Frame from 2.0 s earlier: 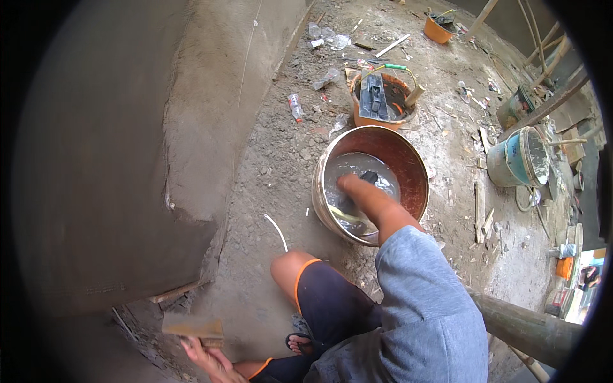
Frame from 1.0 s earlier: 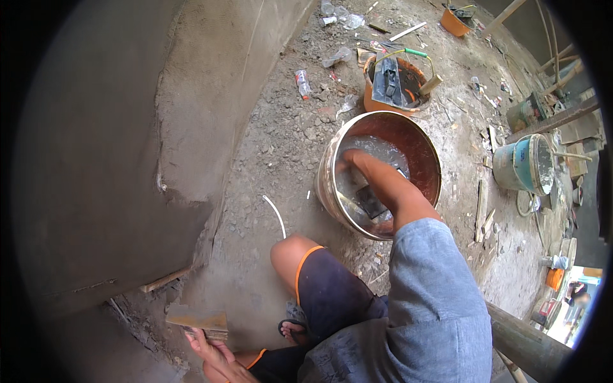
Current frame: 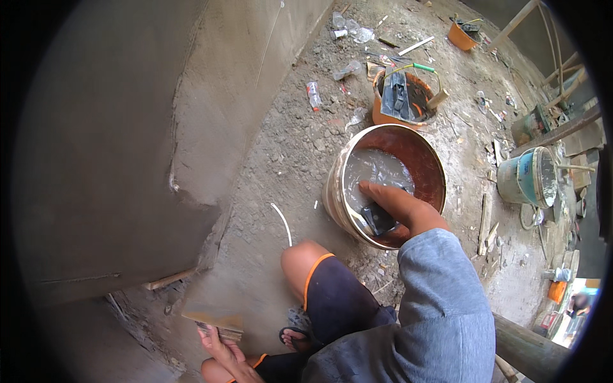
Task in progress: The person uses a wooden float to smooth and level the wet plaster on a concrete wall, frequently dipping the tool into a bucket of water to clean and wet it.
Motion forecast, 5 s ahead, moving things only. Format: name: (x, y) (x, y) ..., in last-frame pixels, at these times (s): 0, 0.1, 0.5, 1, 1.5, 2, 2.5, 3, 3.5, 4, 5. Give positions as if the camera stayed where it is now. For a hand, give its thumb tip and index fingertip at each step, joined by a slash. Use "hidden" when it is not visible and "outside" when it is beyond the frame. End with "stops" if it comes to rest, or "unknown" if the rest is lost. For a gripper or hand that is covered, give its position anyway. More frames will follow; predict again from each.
wooden float: (214, 321) (214, 318) (214, 325) (227, 339) (259, 318) (235, 322) (162, 354) (173, 361) (172, 356) (172, 352) (167, 335)
small paintbrush: hidden hidden hidden hidden (169, 306) (169, 306) (169, 306) (169, 306) (170, 304) (205, 307) (399, 174)
left hand: (209, 326)/(201, 315) (209, 324)/(200, 313) (208, 329)/(200, 318) (219, 334)/(207, 325) (254, 316)/(246, 310) (231, 320)/(224, 315) (158, 359)/(160, 356) (169, 370)/(176, 364) (166, 364)/(175, 358) (167, 358)/(173, 352) (158, 341)/(160, 335)
right hand: (355, 197)/(358, 196) (353, 198)/(356, 197) (356, 190)/(359, 190) (341, 193)/(346, 192) (356, 178)/(362, 177) (365, 167)/(372, 165) (301, 191)/(308, 186) (176, 294)/(170, 290) (180, 294)/(173, 293) (209, 294)/(217, 290) (397, 160)/(398, 155)

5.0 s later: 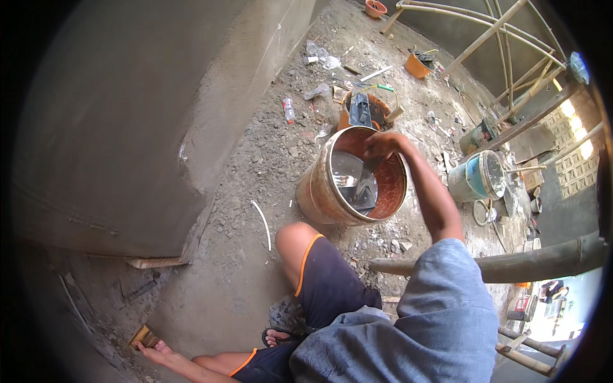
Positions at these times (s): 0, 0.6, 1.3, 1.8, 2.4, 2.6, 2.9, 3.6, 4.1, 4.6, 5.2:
wooden float: (143, 337) (145, 335) (147, 322) (143, 317) (141, 318) (159, 315) (184, 285) (347, 138) (341, 182) (360, 179) (371, 151)
small paintbrush: (370, 165) (338, 166) (363, 172) (340, 226) hidden hidden hidden hidden hidden hidden hidden
left hand: (133, 343)/(134, 338) (137, 336)/(141, 332) (138, 322)/(140, 319) (134, 318)/(138, 315) (137, 325)/(137, 317) (162, 325)/(156, 315) (194, 299)/(172, 286) (265, 260)/(238, 237) (156, 364)/(147, 359) (118, 368)/(110, 361) unknown
right hand: (366, 156)/(366, 154) (338, 155)/(336, 161) (363, 164)/(369, 168) (358, 235)/(365, 224) (368, 257)/(372, 254) (343, 242)/(347, 237) (256, 287)/(243, 284) (349, 164)/(357, 144) (348, 190)/(347, 174) (368, 181)/(365, 174) (377, 173)/(386, 158)

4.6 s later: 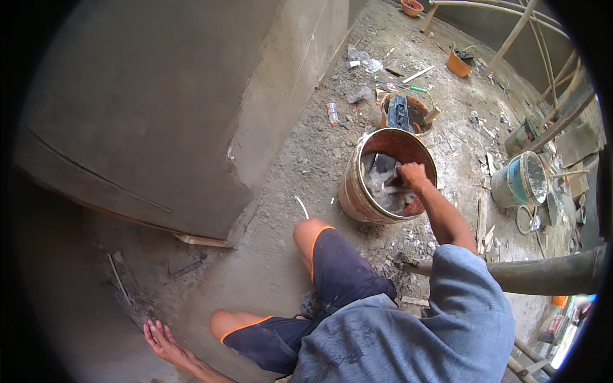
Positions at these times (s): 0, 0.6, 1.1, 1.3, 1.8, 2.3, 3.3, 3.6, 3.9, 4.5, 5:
wooden float: (395, 178) (398, 151) (404, 172) (411, 156) (401, 151) (258, 230) (50, 198) (36, 182) (30, 168) (73, 191) (95, 199)
left hand: (149, 327)/(144, 322) (93, 282)/(91, 269) (61, 212)/(65, 198) (74, 186)/(78, 179) (67, 208)/(63, 191) (242, 249)/(239, 240) (45, 211)/(27, 201) unknown
right hand: (402, 181)/(400, 173) (404, 172)/(412, 158) (409, 170)/(418, 157) (417, 170)/(429, 157) (402, 158)/(414, 148) (277, 222)/(263, 229) (275, 252)/(278, 240) (275, 253)/(277, 242) (275, 251)/(277, 240) stops

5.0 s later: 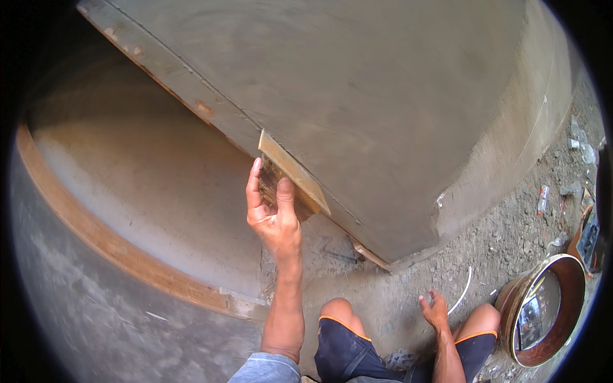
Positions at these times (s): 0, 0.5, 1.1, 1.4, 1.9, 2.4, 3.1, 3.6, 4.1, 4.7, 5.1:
wooden float: (291, 177) (316, 195) (331, 209) (352, 229) (364, 237) (373, 246) (380, 251) (418, 268) (562, 275) (551, 285) (538, 219)
left hand: (284, 179)/(259, 160) (310, 201)/(287, 183) (328, 216)/(304, 201) (350, 236)/(329, 221) (362, 247)/(343, 232) (373, 255)/(357, 242) (383, 262)/(370, 249) (421, 275)/(411, 270) (407, 277)/(407, 262) (209, 118)/(233, 105) (221, 102)/(232, 92)
right hand: (421, 299)/(430, 291) (420, 302)/(429, 295) (418, 307)/(427, 298) (417, 308)/(426, 299) (415, 310)/(424, 301) (416, 311)/(425, 303) (415, 312)/(425, 304) (426, 301)/(438, 285) (557, 296)/(566, 282) (547, 298)/(554, 294) (518, 237)/(538, 213)

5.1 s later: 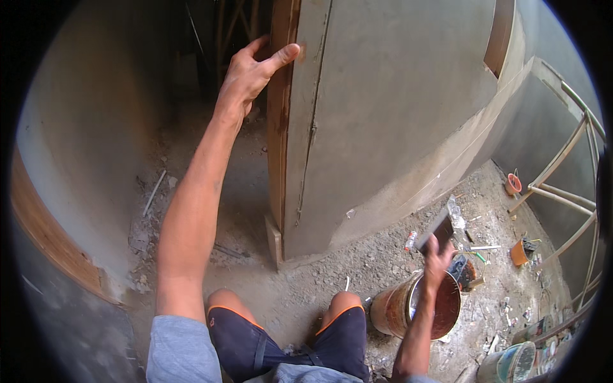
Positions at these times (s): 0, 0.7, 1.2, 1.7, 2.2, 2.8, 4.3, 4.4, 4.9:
wooden float: (437, 231) (356, 143) (327, 104) (316, 30) (325, 39) (372, 154) (291, 174) (310, 166) (321, 223)
left hand: (298, 52)/(264, 44) (301, 51)/(257, 41) (294, 48)/(265, 42) (282, 56)/(266, 49) (285, 50)/(277, 48) (277, 44)/(274, 45) (263, 40)/(257, 44) (267, 38)/(260, 42) (258, 33)/(258, 35)
right hand: (425, 238)/(435, 229) (352, 162)/(367, 150) (342, 117)/(361, 101) (335, 37)/(361, 23) (333, 67)/(358, 50) (361, 162)/(375, 159) (300, 196)/(316, 182) (315, 187)/(331, 178) (312, 233)/(326, 230)

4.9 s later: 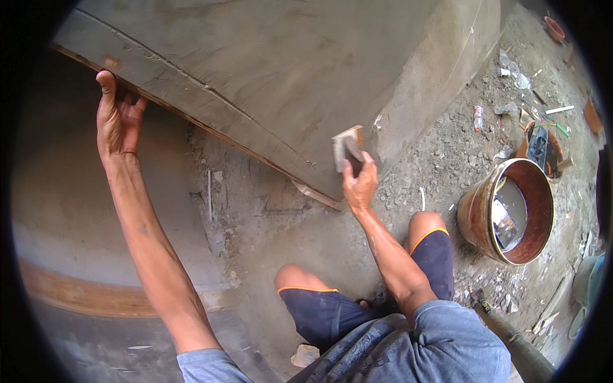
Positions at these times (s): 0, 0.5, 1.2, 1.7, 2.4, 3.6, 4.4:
wooden float: (350, 149) (360, 186) (310, 229) (267, 221) (121, 104) (132, 101) hidden
left hand: (102, 78)/(120, 63) (123, 106)/(121, 101) (300, 240)/(311, 225) (260, 226)/(261, 217) (102, 112)/(89, 95) (119, 105)/(96, 96) unknown
right hand: (345, 166)/(360, 154) (372, 194)/(363, 183) (368, 222)/(371, 218) (363, 173)/(372, 171) (359, 248)/(353, 231) (361, 228)/(357, 216) (360, 217)/(359, 209)

